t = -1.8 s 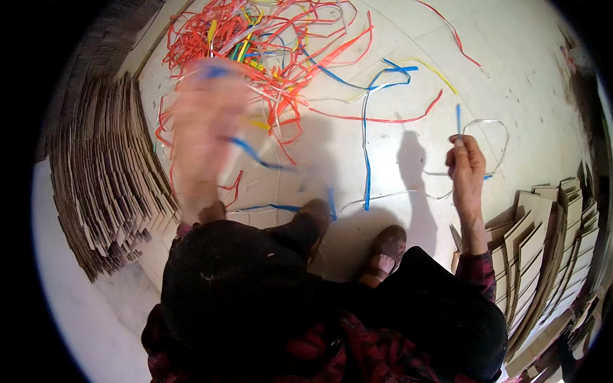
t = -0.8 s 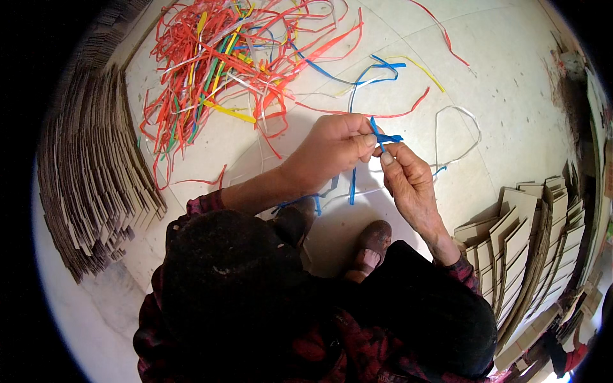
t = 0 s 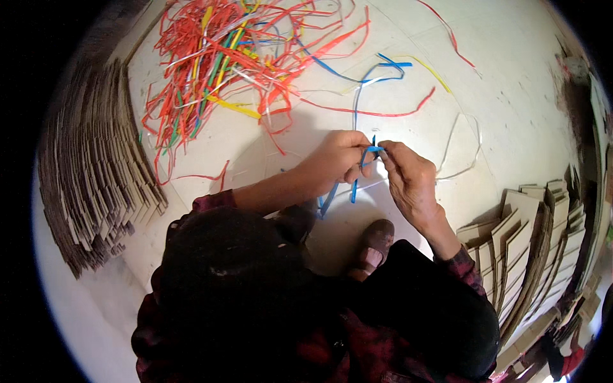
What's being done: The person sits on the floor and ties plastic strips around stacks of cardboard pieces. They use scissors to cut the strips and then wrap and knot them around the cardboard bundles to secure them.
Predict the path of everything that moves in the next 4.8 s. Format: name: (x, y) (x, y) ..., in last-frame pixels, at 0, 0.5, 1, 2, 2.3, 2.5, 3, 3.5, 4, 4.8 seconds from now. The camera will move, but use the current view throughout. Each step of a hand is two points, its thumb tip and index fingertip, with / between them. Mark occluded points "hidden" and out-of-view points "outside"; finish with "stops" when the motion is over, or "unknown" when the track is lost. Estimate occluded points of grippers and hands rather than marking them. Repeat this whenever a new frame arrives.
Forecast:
blue plastic strip: (371, 150) (372, 151) (381, 159) (371, 136) (375, 131) (376, 133) (378, 133) (380, 129) (360, 152) (354, 165)
white plastic strip: (473, 134) (490, 132) (480, 139) (476, 134) (479, 129) (475, 129) (478, 132) (473, 132) (458, 161) (446, 158)
left hand: (374, 153)/(372, 160) (375, 157)/(378, 166) (372, 157)/(364, 168) (361, 139)/(361, 137) (367, 133)/(362, 135) (373, 141)/(370, 141) (373, 143)/(378, 146) (370, 127)/(374, 129) (375, 138)/(376, 145) (369, 162)/(370, 171)
right hand: (381, 156)/(381, 147) (385, 161)/(388, 165) (395, 173)/(382, 161) (385, 148)/(394, 152) (388, 139)/(397, 146) (389, 138)/(393, 142) (385, 151)/(390, 145) (376, 162)/(375, 154) (396, 152)/(394, 141) (383, 176)/(379, 168)

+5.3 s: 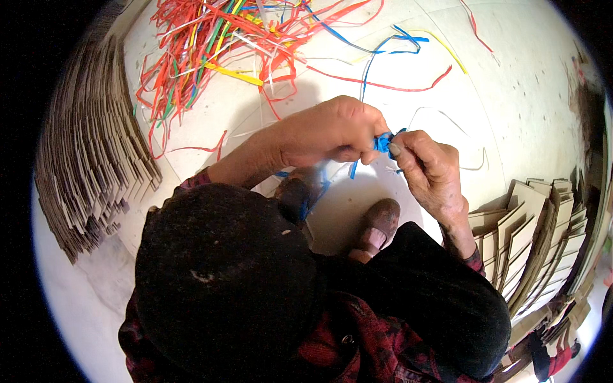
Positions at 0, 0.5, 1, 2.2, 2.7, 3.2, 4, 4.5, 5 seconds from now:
blue plastic strip: (382, 144) (381, 159) (329, 192) (477, 81) (509, 303) (474, 117) (312, 360) (286, 293) (328, 338)
white plastic strip: (474, 148) (475, 143) (446, 122) (533, 325) (534, 317) (538, 208) (526, 319) (465, 306) (343, 339)
left hand: (371, 150)/(389, 149) (374, 169)/(375, 169) (320, 198)/(321, 199) (351, 33)/(351, 34) (474, 305)/(469, 299) (355, 83)/(359, 79) (199, 362)/(194, 365) (270, 306)/(277, 312) (334, 356)/(354, 353)
right hand: (399, 153)/(395, 149) (387, 161)/(386, 148) (370, 209)/(369, 181) (594, 311)/(592, 302) unknown

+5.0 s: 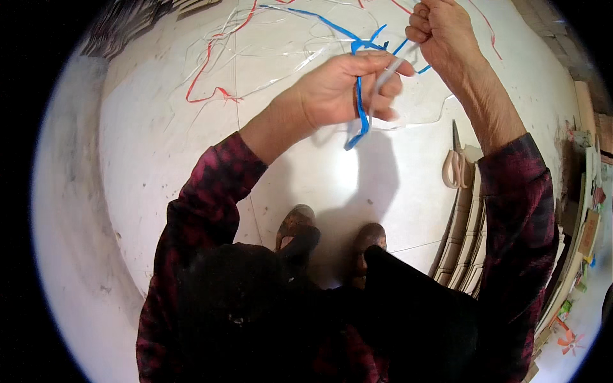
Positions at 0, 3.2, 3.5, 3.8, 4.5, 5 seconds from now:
blue plastic strip: (359, 81) (295, 102) (259, 88) (321, 91) (256, 198) (207, 189)
white plastic strip: (383, 81) (197, 68) (233, 63) (279, 78) (179, 192) (194, 159)
scissors: (456, 160) (456, 160) (456, 160) (456, 160) (456, 160) (449, 144)
right hand: outside/(430, 3) (371, 151)/(366, 160) (382, 152)/(372, 157) (475, 142)/(469, 145) (390, 182)/(385, 184) (447, 165)/(456, 149)

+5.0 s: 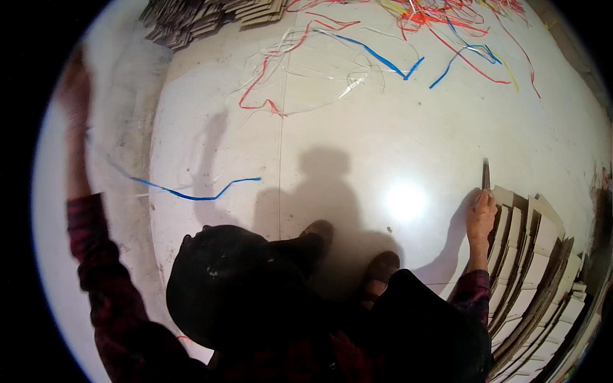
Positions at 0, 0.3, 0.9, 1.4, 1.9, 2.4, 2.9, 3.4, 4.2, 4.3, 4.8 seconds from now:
blue plastic strip: (243, 184) (214, 171) (227, 160) (221, 160) (213, 161) (228, 157) (224, 156) (217, 157) (265, 235) (275, 236) (298, 220)
white plastic strip: (238, 162) (254, 141) (353, 164) (373, 197) (384, 204) (358, 207) (371, 198) (370, 213) (313, 223) (319, 225) (334, 230)
scissors: (485, 189) (487, 192) (379, 219) (383, 217) (385, 220) (478, 177) (501, 152) stops
right hand: (480, 209)/(491, 194) (483, 215)/(497, 194) (383, 232)/(372, 215) (400, 222)/(374, 212) (406, 221)/(384, 231) (478, 179)/(488, 173) (409, 202)/(402, 180) (372, 220)/(366, 216) (417, 165)/(415, 165) (427, 161)/(425, 161) (458, 165)/(456, 161)

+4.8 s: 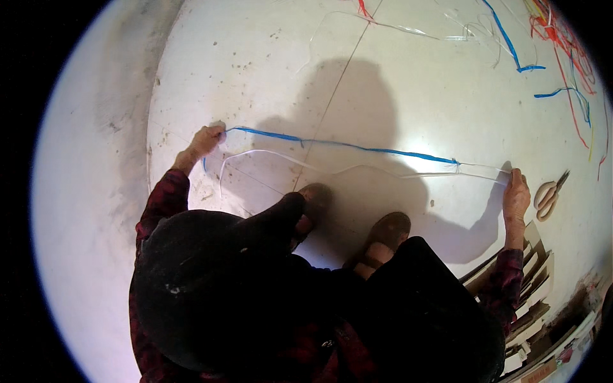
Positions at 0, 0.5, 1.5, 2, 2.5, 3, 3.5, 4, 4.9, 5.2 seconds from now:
blue plastic strip: (330, 144) (318, 98) (382, 94) stops
white plastic strip: (364, 169) (462, 179) stops
stack of cardboard pieces: (527, 282) (527, 282) (527, 282) (527, 282) (527, 282) (527, 282) (463, 317) (461, 294) (453, 320) (455, 323)
stack of cardboard pieces: (527, 343) (527, 343) (527, 343) (466, 360) (472, 356) (471, 357) (485, 369) stops
left hand: (223, 136)/(221, 137) (207, 120)/(207, 106) (425, 38)/(430, 38) (518, 247)/(520, 242) (462, 357)/(465, 353) (471, 286)/(477, 274) (453, 273)/(451, 278) (449, 290)/(449, 291) (451, 297)/(450, 295) (457, 303)/(457, 308)
right hand: (514, 177)/(514, 172) (513, 147)/(519, 132) (396, 368)/(407, 370) (432, 357)/(451, 361) (439, 369)/(455, 375) (440, 366)/(454, 376) (462, 344)/(467, 337) (457, 346)/(461, 331) (467, 352)/(475, 344) (468, 349)/(476, 343)

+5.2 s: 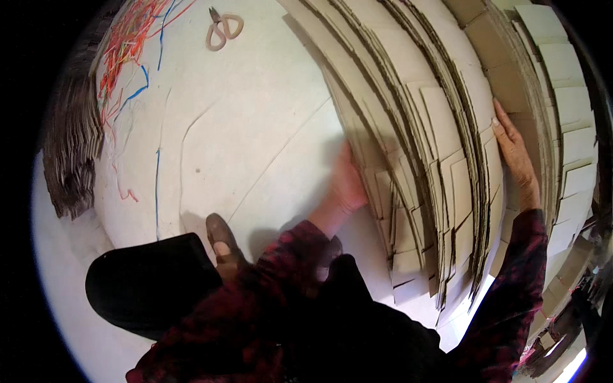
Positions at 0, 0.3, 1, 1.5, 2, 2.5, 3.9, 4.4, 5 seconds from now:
stack of cardboard pieces: (417, 144) (419, 117) (438, 130) (425, 127) (430, 135) (344, 143) (387, 131) (432, 112) (440, 122)
left hand: (353, 141)/(377, 138) (358, 147)/(378, 140) (379, 195)/(383, 182) (375, 193)/(380, 178) (373, 188)/(379, 173) (331, 247)/(337, 227) (300, 178)/(303, 175) (413, 175)/(407, 169) (446, 166)/(432, 148)
right hand: (494, 122)/(493, 102) (491, 108)/(486, 98) (497, 170)/(499, 150) (485, 131)/(487, 116) (495, 155)/(497, 144) (443, 143)/(449, 125) (472, 161)/(478, 136) (511, 141)/(518, 123) (493, 151)/(505, 142)

